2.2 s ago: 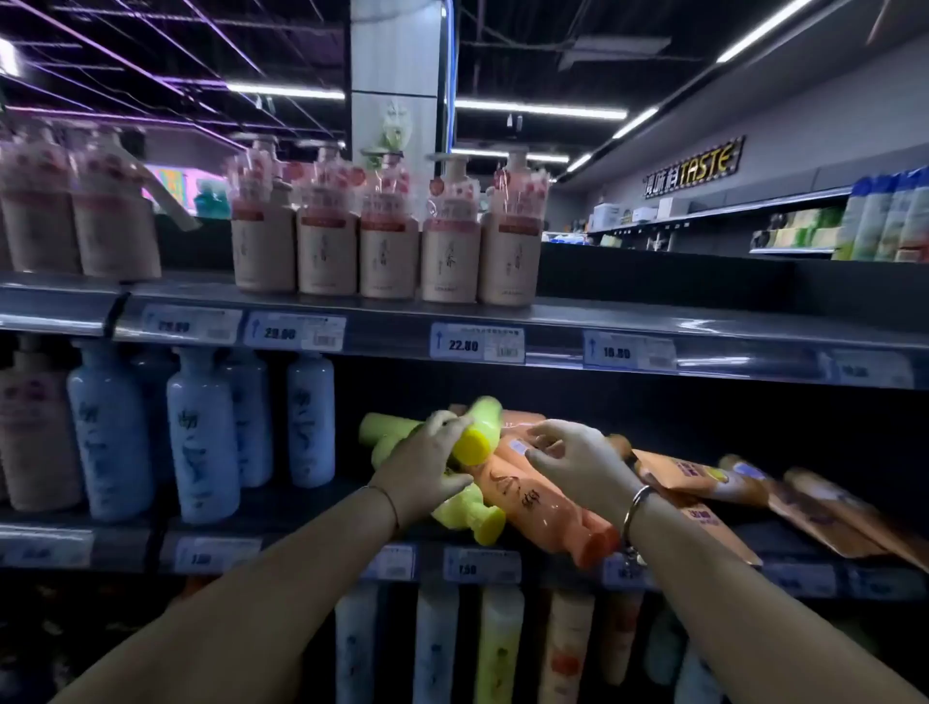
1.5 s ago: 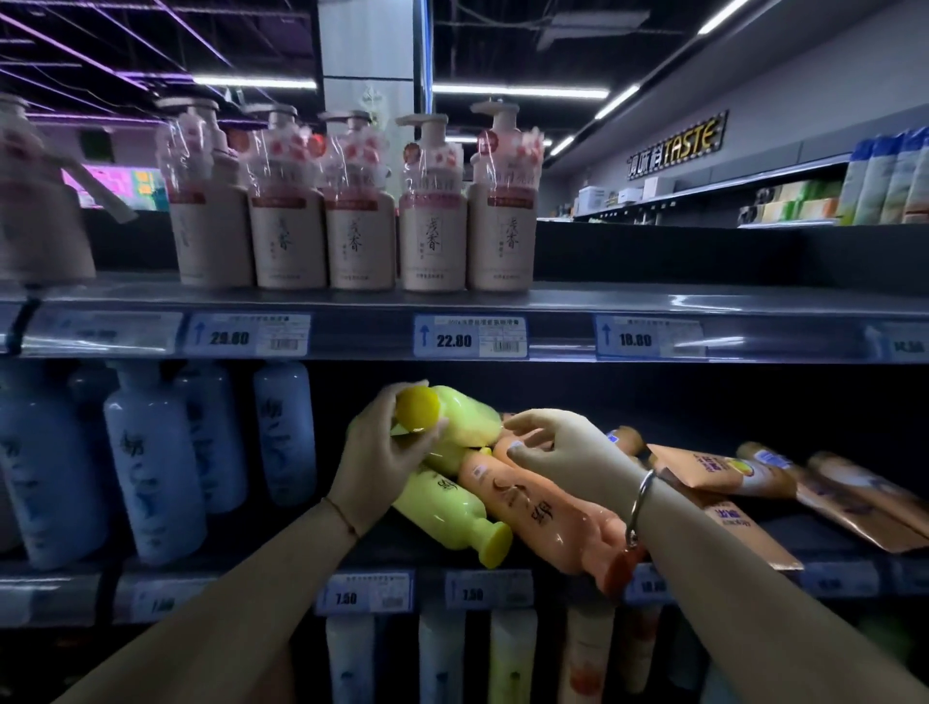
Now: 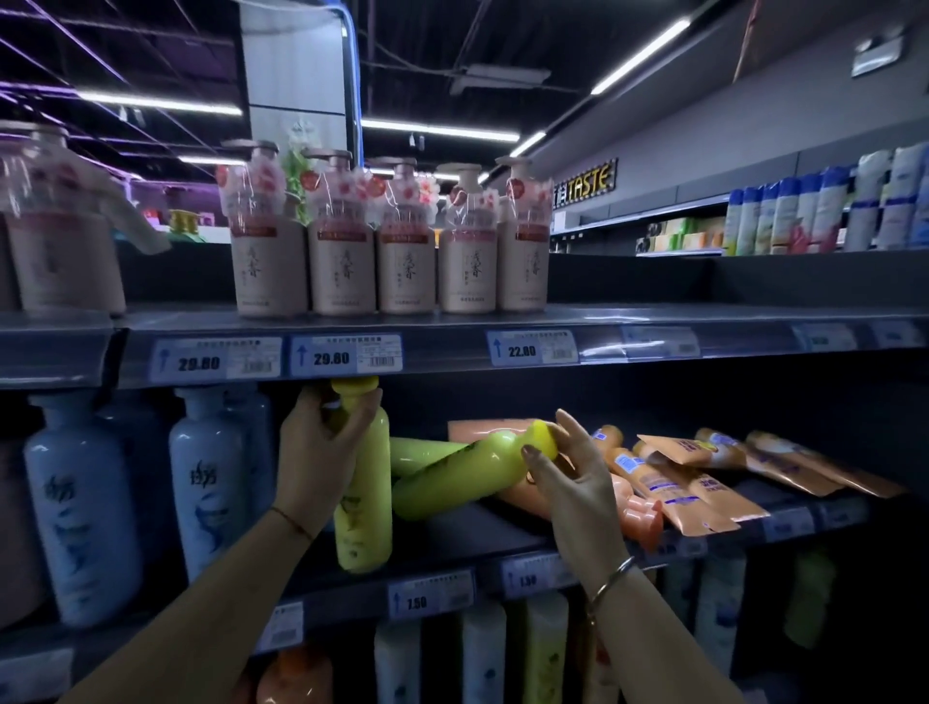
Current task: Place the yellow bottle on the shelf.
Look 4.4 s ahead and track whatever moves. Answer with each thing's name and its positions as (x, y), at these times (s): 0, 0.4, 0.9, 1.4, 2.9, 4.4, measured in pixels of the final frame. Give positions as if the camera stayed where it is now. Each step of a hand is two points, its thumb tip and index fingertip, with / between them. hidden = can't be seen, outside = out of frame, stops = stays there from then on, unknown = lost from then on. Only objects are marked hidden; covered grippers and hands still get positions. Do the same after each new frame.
yellow bottle: (363, 486) (366, 482) (363, 482) (359, 481) (324, 482) (324, 482)
yellow bottle: (467, 473) (453, 470) (418, 471) (415, 469) (393, 457) (384, 451)
left hand: (373, 391)/(357, 385) (380, 384)/(368, 381) (387, 433)/(355, 384) (394, 504)/(327, 422) (348, 547)/(318, 503) (343, 546)/(309, 489)
right hand: (525, 451)/(549, 411) (494, 394)/(508, 368) (419, 433)/(435, 391) (404, 507)/(435, 440) (385, 518)/(403, 463) (381, 510)/(395, 463)

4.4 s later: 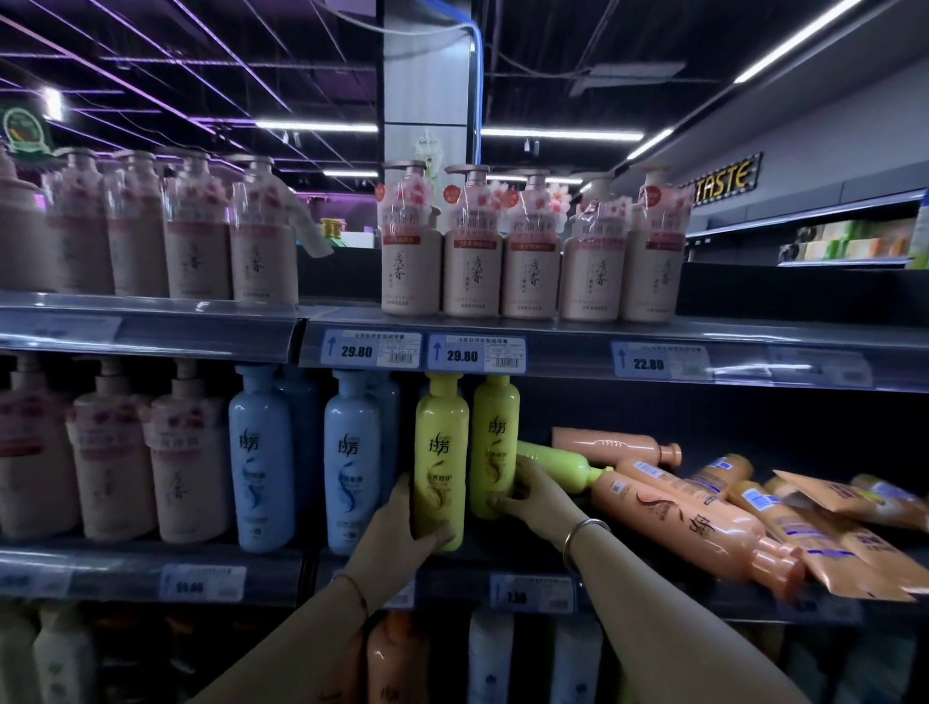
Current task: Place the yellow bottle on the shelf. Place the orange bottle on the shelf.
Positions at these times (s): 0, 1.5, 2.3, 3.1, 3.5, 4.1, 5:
yellow bottle: (493, 447) (501, 413) stops
yellow bottle: (553, 467) (556, 460) (568, 456) (566, 464) (562, 462) (533, 465) (505, 465)
orange bottle: (691, 528) (688, 527) (660, 469) (609, 464) (609, 461) (600, 458) (557, 445)
left hand: (454, 529)/(427, 472) (577, 482)/(580, 441) (587, 416)/(564, 405) (591, 439)/(565, 418) (593, 504)/(555, 453) (563, 528)/(525, 482) (530, 519)/(492, 483)
right hand: (487, 503)/(501, 460) (748, 588)/(770, 548) (713, 418)/(729, 402) (619, 415)/(632, 396) (603, 480)/(614, 447) (590, 515)/(599, 466) (552, 498)/(556, 455)

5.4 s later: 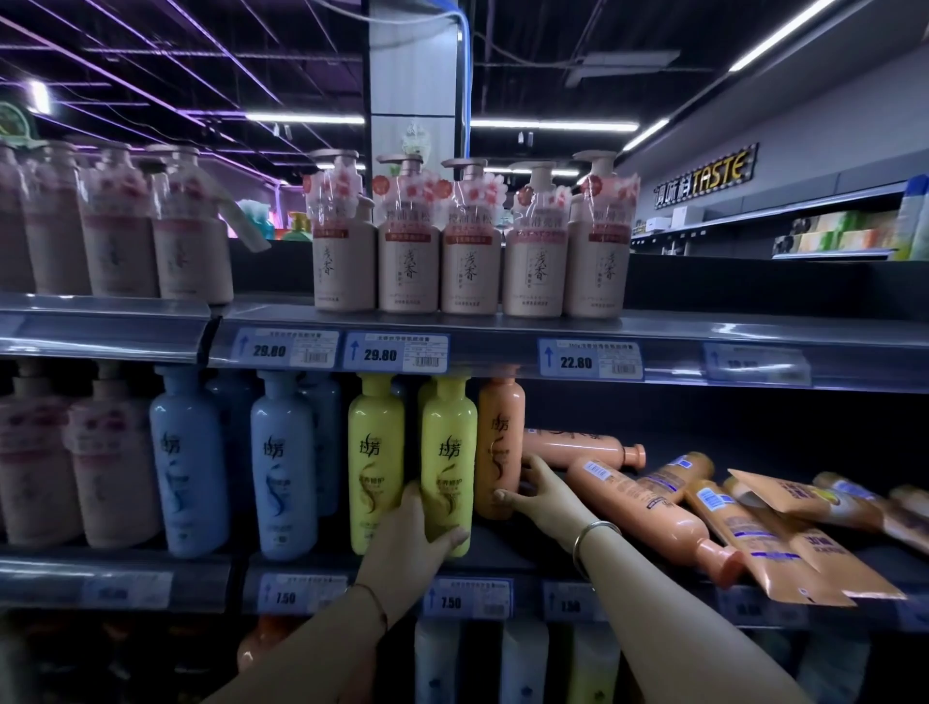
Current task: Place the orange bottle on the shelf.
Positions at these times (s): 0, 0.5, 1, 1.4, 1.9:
left hand: (468, 522)/(433, 480) (461, 525)/(431, 481) (461, 525)/(430, 484) (442, 540)/(410, 471) (614, 544)/(620, 501)
right hand: (495, 495)/(504, 459) (497, 495)/(505, 456) (500, 492)/(505, 454) (539, 494)/(541, 462) (711, 582)/(708, 556)

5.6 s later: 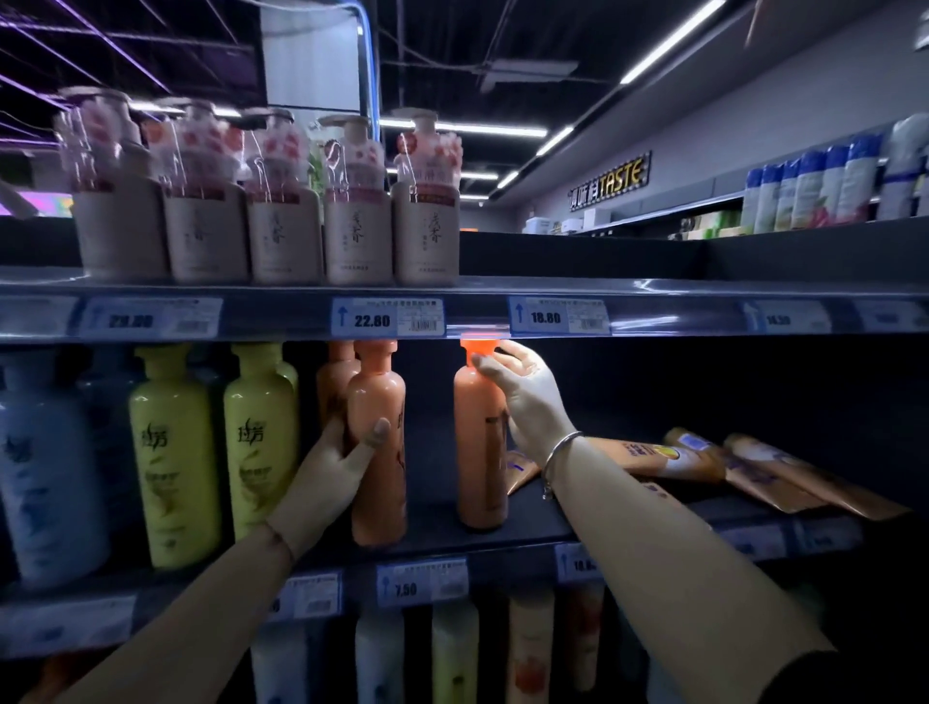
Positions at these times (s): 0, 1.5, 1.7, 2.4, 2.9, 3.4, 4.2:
left hand: (387, 415)/(378, 400) (399, 511)/(372, 448) (413, 500)/(365, 454) (404, 516)/(371, 459) (422, 493)/(373, 457) (411, 497)/(362, 442) (403, 503)/(346, 445)
right hand: (472, 361)/(493, 345) (472, 495)/(490, 446) (446, 495)/(486, 444) (446, 500)/(475, 454) (452, 500)/(476, 452) stops

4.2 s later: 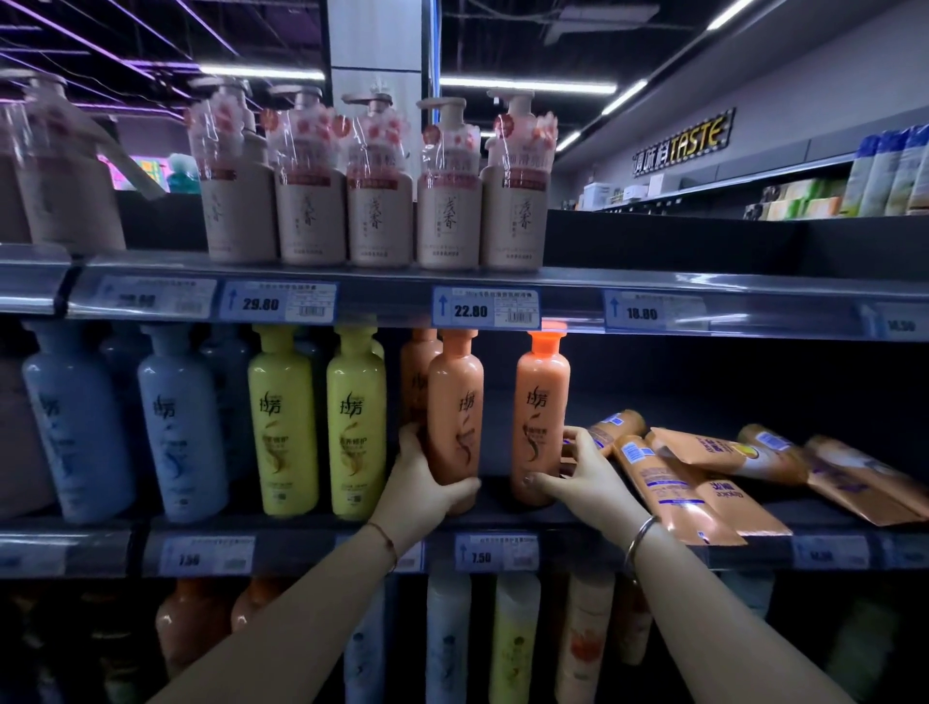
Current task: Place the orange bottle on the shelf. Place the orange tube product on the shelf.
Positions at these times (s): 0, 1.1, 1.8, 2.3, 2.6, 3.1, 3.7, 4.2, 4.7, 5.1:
orange bottle: (454, 421) (433, 423) stops
orange bottle: (539, 417) (497, 410) (487, 408) (487, 406) (495, 392) stops
orange tube: (669, 491) (669, 491) (669, 491) (669, 491) (669, 491) (669, 491) (670, 490) (667, 470) (655, 434) (641, 428)
left hand: (481, 479)/(428, 420) (449, 480)/(412, 424) (448, 479)/(408, 416) (446, 481)/(404, 416) (441, 501)/(410, 423) (586, 499)/(587, 455) (586, 474)/(575, 452) (563, 443)/(562, 446) (568, 376)/(562, 392) (592, 368)/(584, 376)
right hand: (528, 479)/(547, 434) (489, 466)/(502, 423) (476, 462)/(493, 420) (479, 462)/(496, 416) (511, 455)/(521, 423) (695, 539)/(693, 518) (719, 556)/(699, 505) (689, 496)/(682, 479) (659, 394)/(664, 391) (650, 384)/(642, 377)

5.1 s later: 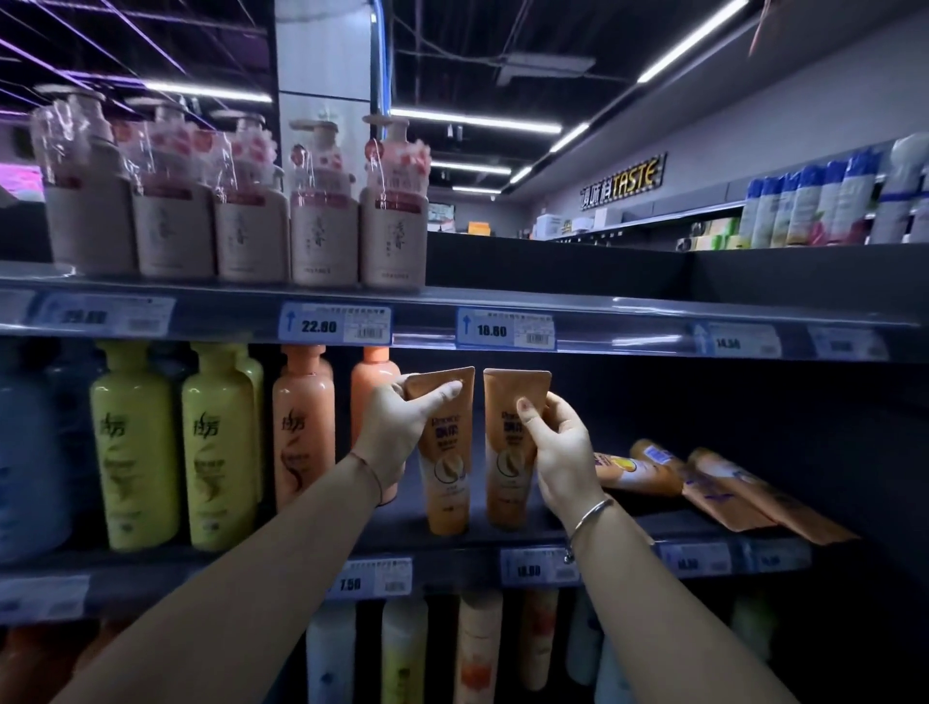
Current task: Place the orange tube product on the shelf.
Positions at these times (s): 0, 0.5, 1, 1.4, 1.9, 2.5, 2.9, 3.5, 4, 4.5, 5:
orange tube: (444, 450) (452, 447) (403, 449) stops
orange tube: (512, 444) (514, 441) (480, 445) (476, 444) (484, 444) stops
orange tube: (604, 514) (604, 514) (604, 514) (604, 514) (604, 514) (604, 514) (603, 515) (616, 445) (601, 413) (570, 433) (560, 443)
orange tube: (631, 475) (631, 475) (631, 475) (631, 475) (631, 475) (608, 467) (599, 469) (608, 431) (619, 439) (633, 440) (637, 444)
left hand: (459, 385)/(454, 393) (477, 496)/(448, 453) (422, 495)/(406, 462) (422, 499)/(401, 461) (494, 506)/(475, 469) (622, 560)/(601, 499) (584, 542)/(596, 507) (614, 462)/(605, 453) (614, 412)/(605, 410) (585, 434)/(568, 407) (601, 483)/(543, 431)
right hand: (519, 401)/(516, 393) (498, 473)/(527, 418) (463, 508)/(488, 447) (456, 509)/(482, 446) (603, 501)/(600, 473) (637, 497)/(626, 460) (632, 500)/(622, 452) (614, 474)/(628, 454) (609, 458)/(620, 456) (614, 467)/(625, 458) (607, 473)/(633, 458)

